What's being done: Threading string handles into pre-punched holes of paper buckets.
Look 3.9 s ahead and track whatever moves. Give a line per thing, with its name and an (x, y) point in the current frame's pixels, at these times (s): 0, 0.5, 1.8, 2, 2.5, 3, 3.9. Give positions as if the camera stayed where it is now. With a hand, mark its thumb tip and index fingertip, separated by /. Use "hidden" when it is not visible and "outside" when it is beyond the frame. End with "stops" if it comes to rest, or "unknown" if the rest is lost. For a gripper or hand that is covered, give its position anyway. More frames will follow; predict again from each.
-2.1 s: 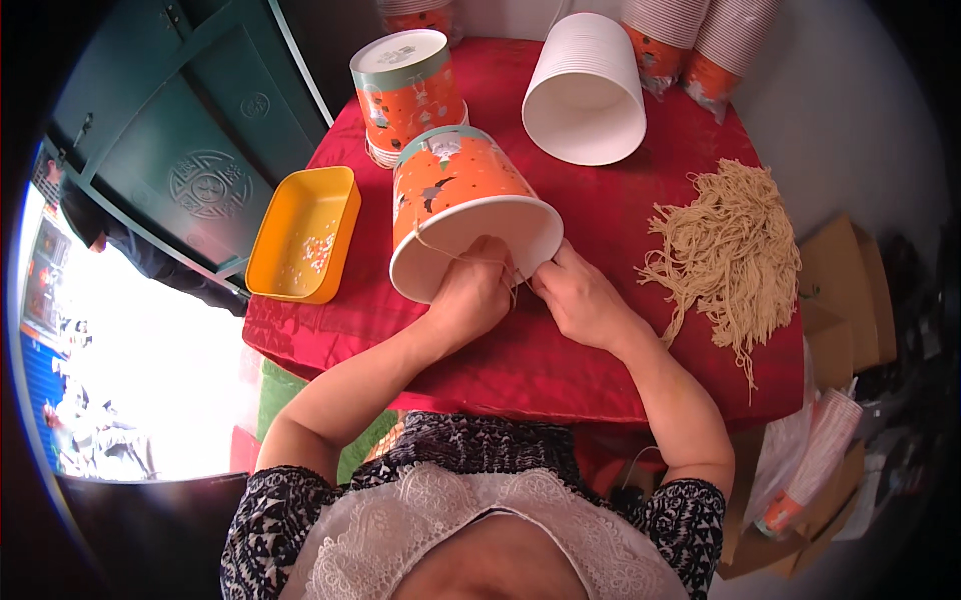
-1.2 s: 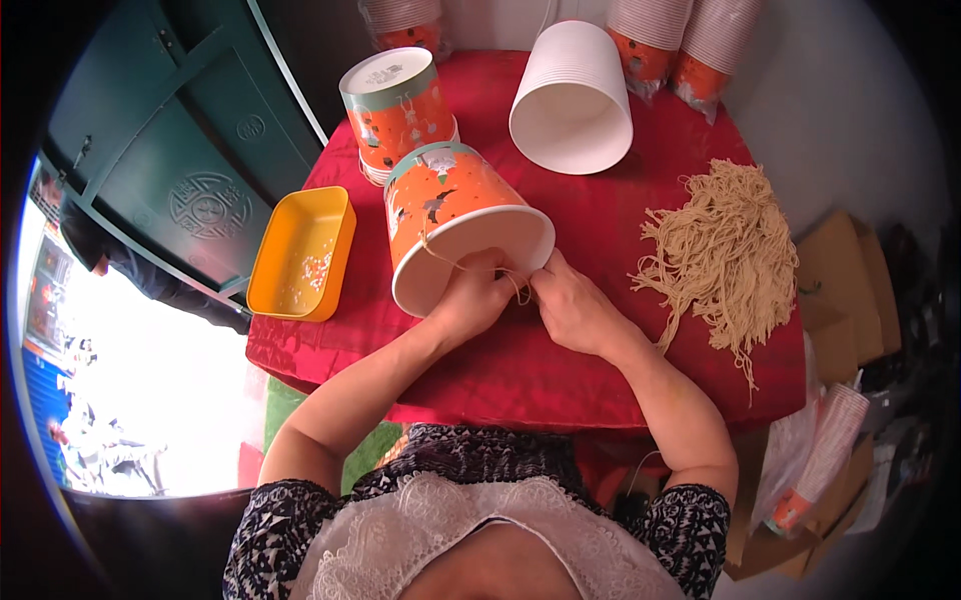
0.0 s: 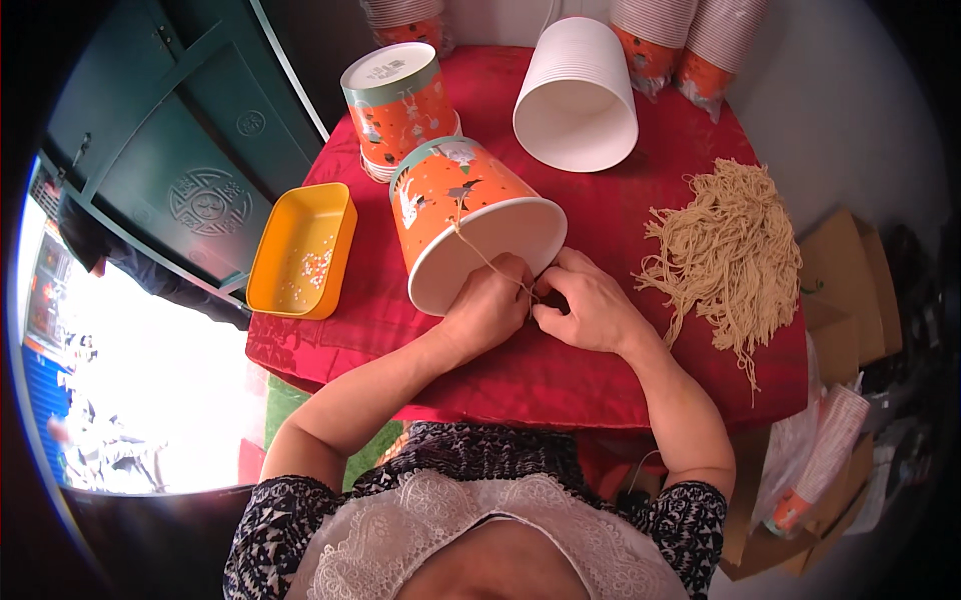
orange Halloween paper bucket: (473, 222) (474, 220) (461, 224) (461, 222) (453, 225) (462, 218) (468, 215)
tan string handle: (502, 271) (523, 270) (483, 282) (484, 281) (483, 282) (486, 282) (484, 272)
left hand: (524, 288)/(523, 286) (525, 289)/(524, 286) (514, 279)/(513, 277) (516, 273)/(515, 275) (511, 267)/(514, 282) (503, 281)/(504, 269) (506, 286)/(502, 283)
right hand: (549, 304)/(548, 292) (591, 273)/(592, 271) (533, 287)/(532, 274) (529, 284)/(534, 276) stops

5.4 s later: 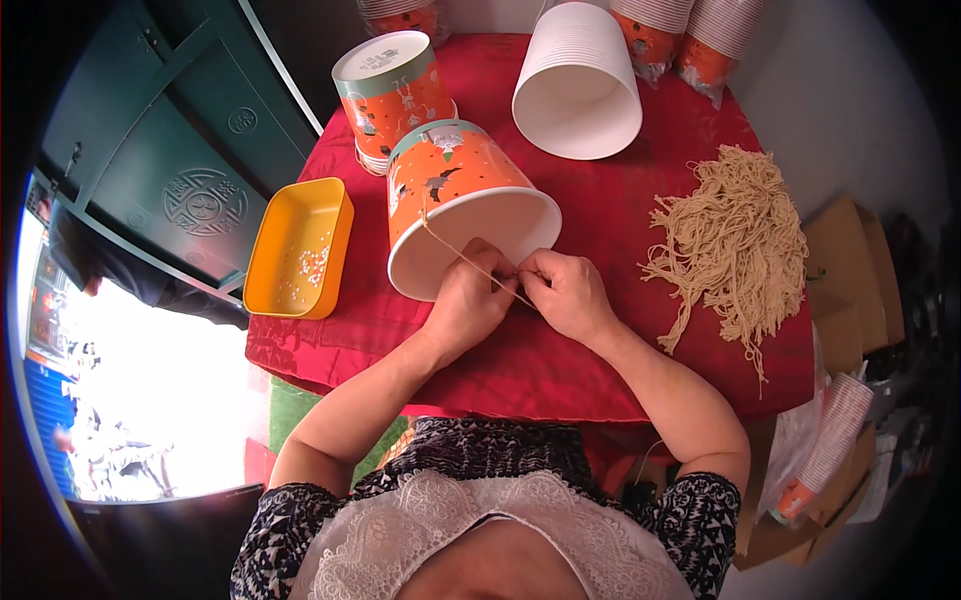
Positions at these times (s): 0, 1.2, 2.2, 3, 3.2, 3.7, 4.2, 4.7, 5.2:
orange Halloween paper bucket: (466, 206) (453, 208) (479, 195) (384, 242) (365, 244) (377, 268) (392, 264) (377, 271) (347, 243)
tan string handle: (483, 270) (468, 277) (492, 278) (458, 359) (472, 364) (470, 373) (482, 369) (467, 377) (456, 357)
left hand: (507, 283)/(504, 278) (491, 273)/(484, 275) (501, 285)/(498, 274) (267, 288)/(329, 235) (261, 312)/(326, 244) (273, 360)/(331, 274) (294, 357)/(341, 272) (265, 344)/(334, 261) (245, 312)/(310, 247)
right hand: (526, 273)/(528, 272) (535, 285)/(539, 286) (553, 248)/(567, 270) (531, 260)/(529, 260) (518, 263)/(519, 258) (486, 248)/(508, 259) (506, 241)/(519, 258) (525, 263)/(528, 276) (518, 260)/(521, 230)

